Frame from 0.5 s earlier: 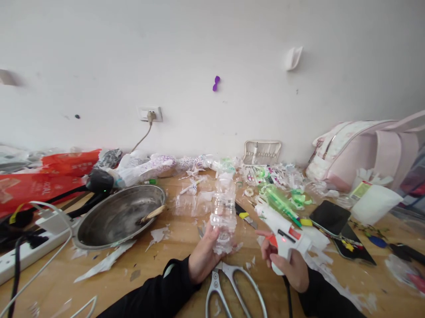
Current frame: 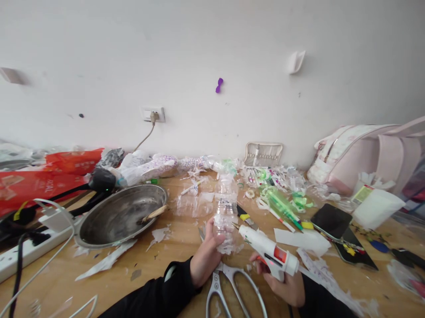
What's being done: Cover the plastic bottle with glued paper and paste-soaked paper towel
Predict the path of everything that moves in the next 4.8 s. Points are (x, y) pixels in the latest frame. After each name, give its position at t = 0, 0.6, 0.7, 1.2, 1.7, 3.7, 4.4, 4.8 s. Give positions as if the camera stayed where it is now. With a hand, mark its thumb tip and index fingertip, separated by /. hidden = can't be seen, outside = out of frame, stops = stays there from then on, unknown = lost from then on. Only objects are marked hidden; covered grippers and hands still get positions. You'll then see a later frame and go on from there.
left hand: (224, 234)/(222, 218) (228, 236)/(214, 215) (228, 236)/(214, 214) (229, 238)/(216, 215) (230, 239)/(217, 215) (234, 243)/(213, 221) (234, 243)/(211, 224) (229, 235)/(207, 222)
right hand: (266, 275)/(252, 264) (260, 270)/(260, 274) (260, 269)/(261, 274) (261, 270)/(263, 274) (259, 270)/(260, 275) (259, 272)/(259, 276) (257, 272)/(259, 275) (259, 266)/(259, 270)

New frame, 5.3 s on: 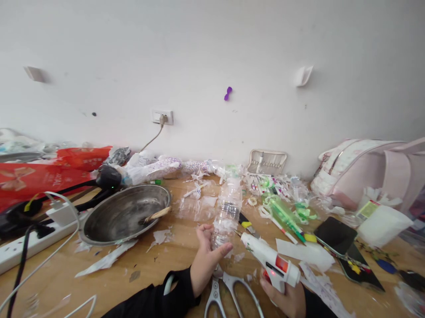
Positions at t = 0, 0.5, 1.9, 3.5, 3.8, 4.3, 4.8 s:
clear plastic bottle: (228, 216) (232, 214) (225, 218) (224, 217) (225, 217) (223, 207) (233, 212)
white hot glue gun: (272, 261) (273, 260) (271, 259) (267, 260) (271, 242) (276, 241) (280, 240)
left hand: (228, 240)/(210, 229) (223, 235)/(211, 231) (210, 226)/(223, 234) (209, 227)/(221, 233) (210, 226)/(219, 233) (216, 228)/(205, 225) (220, 234)/(208, 229)
right hand: (261, 274)/(259, 279) (260, 275)/(260, 279) (260, 272)/(258, 275) (261, 271)/(260, 275) (267, 261)/(263, 267) unknown

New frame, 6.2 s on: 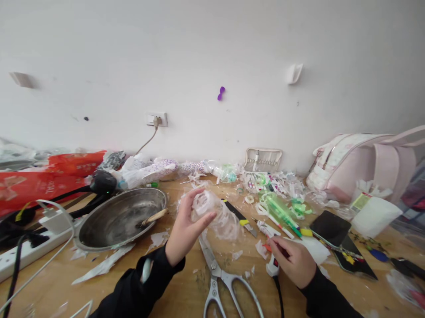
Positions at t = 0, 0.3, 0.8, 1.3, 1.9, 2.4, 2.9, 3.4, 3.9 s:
clear plastic bottle: (216, 215) (223, 208) (220, 210) (215, 208) (210, 214) (211, 216) (237, 205) (238, 229) (237, 229)
left hand: (213, 210)/(203, 193) (234, 199)/(224, 182) (227, 192)/(224, 192) (223, 196)/(210, 209) (211, 207)/(194, 223) (212, 208)/(199, 225) (211, 197)/(215, 213) (224, 224)/(228, 233) (223, 228)/(226, 231)
right hand: (270, 243)/(268, 248) (268, 246)/(268, 255) (267, 246)/(265, 254) (265, 247)/(268, 260) (265, 247)/(269, 262) (264, 247)/(270, 263) (278, 240)/(279, 233) (240, 235)/(240, 217) (239, 236)/(240, 217)

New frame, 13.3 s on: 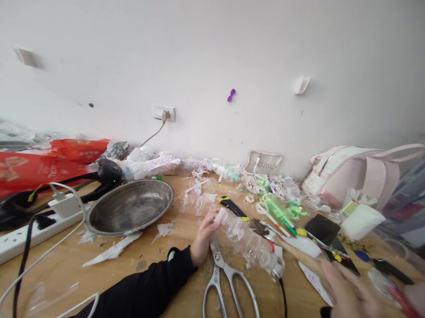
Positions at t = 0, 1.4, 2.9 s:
wooden-handled brush: (292, 249) (306, 257) (302, 251)
right hand: (325, 265)/(319, 272) (339, 263)/(333, 271) (335, 264)/(325, 261)

